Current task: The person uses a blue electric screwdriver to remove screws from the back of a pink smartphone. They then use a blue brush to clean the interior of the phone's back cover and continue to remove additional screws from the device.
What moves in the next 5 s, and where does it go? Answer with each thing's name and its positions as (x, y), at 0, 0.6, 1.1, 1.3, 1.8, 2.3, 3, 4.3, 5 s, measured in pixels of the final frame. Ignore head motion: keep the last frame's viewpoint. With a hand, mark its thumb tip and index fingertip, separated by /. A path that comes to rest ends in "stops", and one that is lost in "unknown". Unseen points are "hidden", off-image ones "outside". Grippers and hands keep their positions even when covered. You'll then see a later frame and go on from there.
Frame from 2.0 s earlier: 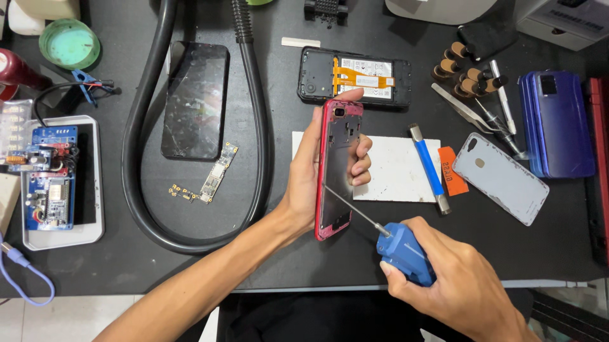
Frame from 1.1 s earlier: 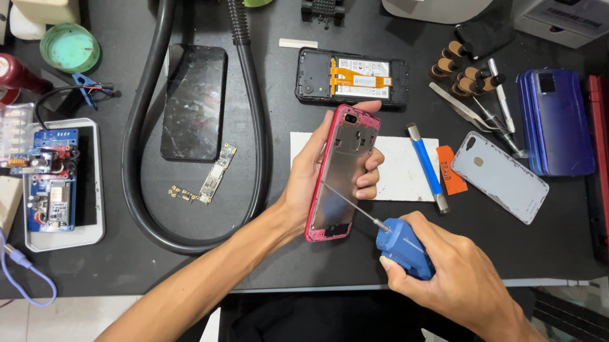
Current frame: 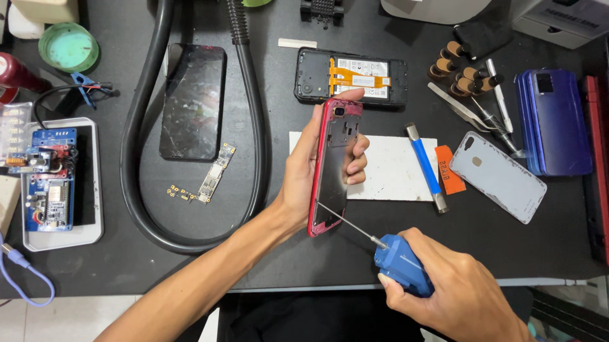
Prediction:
pink smartphone without back cover: (334, 167) (332, 166) (332, 165) (335, 167) (354, 184) (400, 215) (445, 238) stops
blue electric screwdriver: (402, 264) (395, 250) (388, 250) (388, 243) (426, 234) (446, 239) (491, 257) (483, 252) (484, 252)
left hand: (313, 107)/(363, 89) (306, 106)/(351, 86) (302, 107)/(346, 84) (304, 107)/(356, 92) (342, 185)/(384, 120) (410, 167)/(416, 137) (455, 168)/(453, 170) (442, 207)/(448, 185) (370, 145)/(368, 138)
right hand: (386, 281)/(397, 249) (376, 266)/(392, 235) (367, 262)/(381, 234) (372, 254)/(381, 226) (439, 229)/(390, 210) (450, 236)/(403, 218) (495, 262)/(444, 234) (482, 258)/(441, 225) (482, 258)/(440, 230)

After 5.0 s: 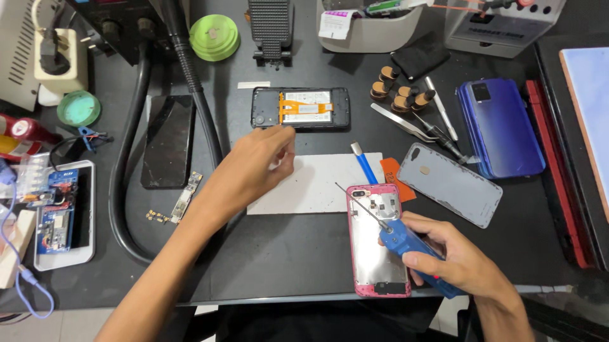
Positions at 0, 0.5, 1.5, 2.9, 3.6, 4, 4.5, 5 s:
pink smartphone without back cover: (378, 241) (378, 240) (380, 247) (378, 246) (385, 245) (382, 242) (362, 207) (300, 166)
blue electric screwdriver: (415, 253) (414, 252) (417, 259) (414, 257) (424, 254) (421, 253) (408, 233) (375, 218)
left hand: (291, 160)/(284, 155) (307, 164)/(309, 155) (333, 218)/(320, 202) (331, 216)/(321, 198) (312, 181)/(306, 171) (286, 147)/(292, 143) (311, 141)/(340, 160) (273, 141)/(320, 141)
right hand: (406, 257)/(381, 235) (408, 255)/(386, 236) (408, 273)/(386, 247) (407, 269)/(382, 233) (422, 265)/(395, 246) (419, 261)/(391, 245) (415, 224)/(380, 213) (360, 236)/(359, 200)

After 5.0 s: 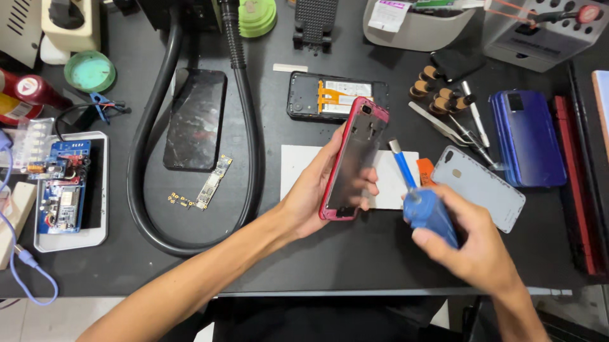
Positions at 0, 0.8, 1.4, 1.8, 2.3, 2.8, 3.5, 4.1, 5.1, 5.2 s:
pink smartphone without back cover: (354, 160) (340, 160) (335, 156) (330, 150) (322, 141) (314, 139) (313, 139) (315, 139) (297, 133) (298, 133)
blue electric screwdriver: (430, 219) (411, 230) (404, 240) (396, 239) (386, 249) (382, 250) (377, 260) stops
left hand: (333, 131)/(374, 136) (323, 139)/(353, 128) (314, 139)/(340, 118) (301, 131)/(346, 142) (291, 122)/(341, 146) (286, 120)/(335, 136) (281, 118)/(334, 141) (286, 121)/(333, 131) (271, 119)/(319, 130) (271, 119)/(316, 128)
right hand: (415, 235)/(411, 200) (389, 243)/(407, 205) (385, 254)/(400, 216) (376, 253)/(390, 218) (368, 261)/(382, 225) (362, 263)/(379, 226) (359, 273)/(371, 232) (362, 270)/(374, 231) (358, 271)/(371, 233) (357, 271)/(370, 235)

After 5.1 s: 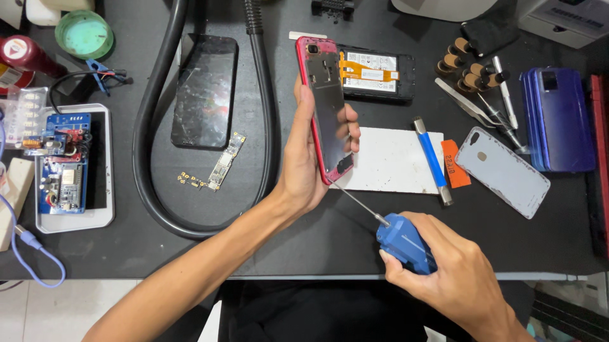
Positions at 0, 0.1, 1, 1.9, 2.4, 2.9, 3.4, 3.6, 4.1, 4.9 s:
pink smartphone without back cover: (325, 109) (327, 109) (360, 126) (359, 125) (360, 123) (361, 126) (362, 131) (362, 131) (359, 127) (365, 131)
blue electric screwdriver: (405, 244) (406, 245) (409, 217) (414, 221) (422, 219) (424, 207) (420, 208) stops
left hand: (299, 92)/(349, 107) (299, 93)/(346, 103) (330, 92)/(388, 118) (328, 90)/(387, 117) (326, 90)/(385, 123) (322, 91)/(388, 121) (325, 96)/(392, 129) (326, 96)/(389, 128) (322, 93)/(383, 118) (322, 94)/(392, 134)
right hand: (385, 257)/(399, 219) (384, 257)/(397, 221) (393, 234)/(402, 195) (398, 238)/(406, 201) (405, 235)/(415, 196) (406, 223)/(419, 186) stops

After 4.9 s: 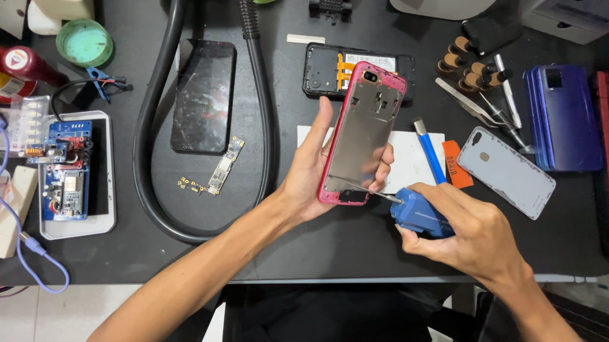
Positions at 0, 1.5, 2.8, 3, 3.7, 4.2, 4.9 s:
pink smartphone without back cover: (362, 135) (424, 256) (426, 248) (423, 247) (419, 251) (423, 253) (420, 239)
blue electric screwdriver: (420, 214) (465, 254) (469, 250) (467, 248) (461, 249) (467, 252) (464, 245)
left hand: (318, 98)/(389, 137) (411, 195)/(397, 182) (393, 175)/(397, 154) (422, 179)/(412, 164) (389, 187)/(393, 175) (365, 164)/(371, 150) (321, 199)/(335, 164)
right hand: (405, 231)/(416, 191) (472, 256)/(414, 244) (480, 246)/(423, 236) (475, 243)/(422, 236) (468, 247)/(417, 237) (475, 250)/(421, 238) (473, 238)/(421, 230)

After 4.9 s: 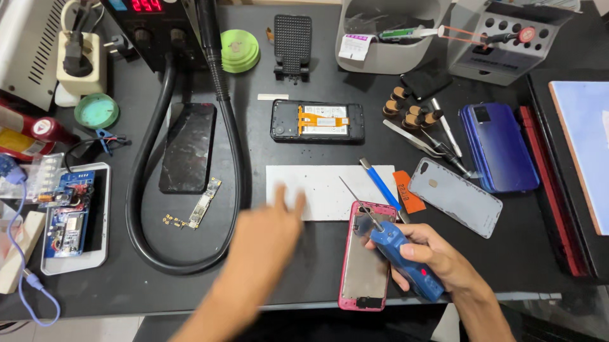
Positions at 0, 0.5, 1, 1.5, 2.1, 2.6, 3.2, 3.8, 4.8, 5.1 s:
pink smartphone without back cover: (367, 256) (368, 258) (369, 259) (358, 245) (355, 265) (346, 216) (345, 198) (343, 202) stops
blue electric screwdriver: (404, 258) (404, 262) (406, 263) (395, 250) (378, 254) (436, 222) (396, 227) (389, 234) (389, 227) (384, 227)
left hand: (282, 226)/(293, 195) (376, 336)/(403, 312) outside/(418, 326) outside/(413, 326) (356, 270)/(361, 245) (342, 225)/(353, 204) (340, 210)/(338, 165) stops
right hand: (405, 249)/(372, 249) (406, 251)/(372, 250) (407, 254)/(374, 250) (393, 242)/(364, 236) (384, 281)/(360, 257) (419, 238)/(419, 201) (377, 240)/(391, 206) (368, 248)/(385, 210) (368, 242)/(383, 204) (367, 242)/(380, 206)

